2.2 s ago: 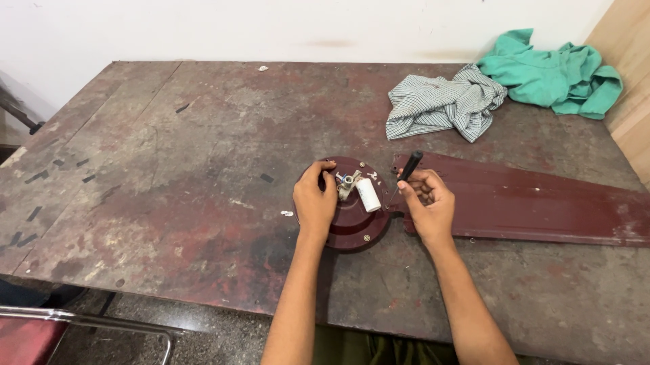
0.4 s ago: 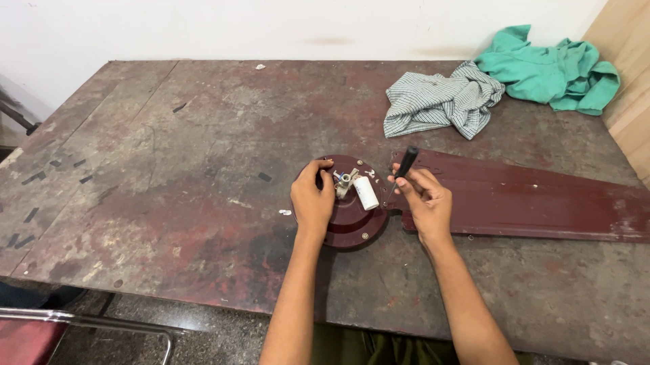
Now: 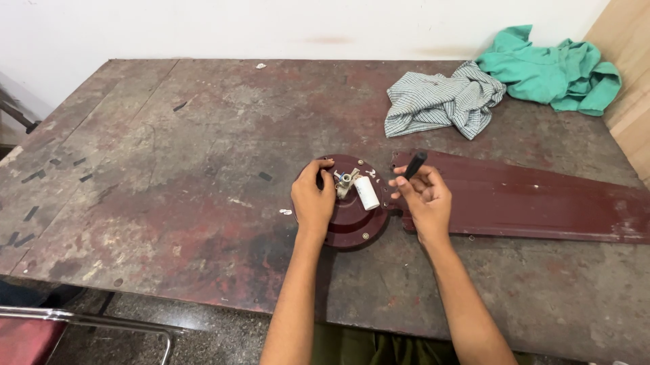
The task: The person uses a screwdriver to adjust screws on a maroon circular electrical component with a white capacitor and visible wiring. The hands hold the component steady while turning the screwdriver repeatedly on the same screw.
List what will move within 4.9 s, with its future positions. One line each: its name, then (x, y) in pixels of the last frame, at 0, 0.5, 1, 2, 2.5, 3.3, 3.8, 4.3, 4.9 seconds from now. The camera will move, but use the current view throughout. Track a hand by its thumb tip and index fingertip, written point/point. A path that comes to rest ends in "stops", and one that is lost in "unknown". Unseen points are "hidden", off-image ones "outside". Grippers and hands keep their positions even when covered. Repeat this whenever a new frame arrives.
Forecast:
right hand: (401, 178)/(405, 169) (410, 173)/(412, 159) (402, 177)/(405, 162) (398, 179)/(401, 169) (407, 175)/(408, 161) (412, 173)/(409, 161) (398, 181)/(410, 160) (414, 174)/(408, 161) (404, 176)/(415, 153)

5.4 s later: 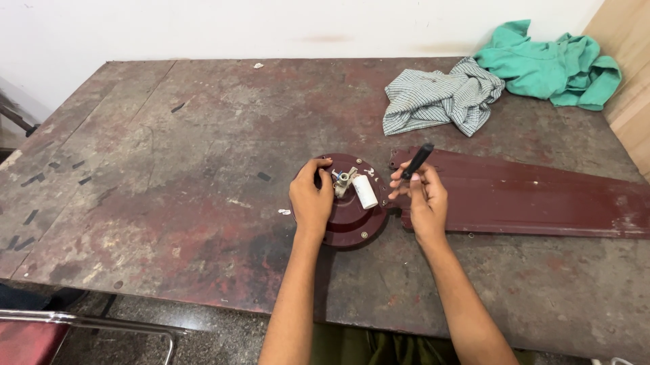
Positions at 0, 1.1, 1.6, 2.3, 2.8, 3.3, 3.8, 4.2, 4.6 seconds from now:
black-handled screwdriver: (414, 164) (411, 179) (406, 172) (407, 172) (404, 172) (407, 169) (411, 170) (408, 166) (409, 171)
right hand: (414, 172)/(403, 164) (390, 184)/(404, 177) (399, 180)/(394, 166) (394, 182)/(403, 169) (393, 182)/(402, 171) (403, 180)/(398, 164) (396, 180)/(403, 172) (401, 180)/(399, 164) (396, 180)/(403, 172)

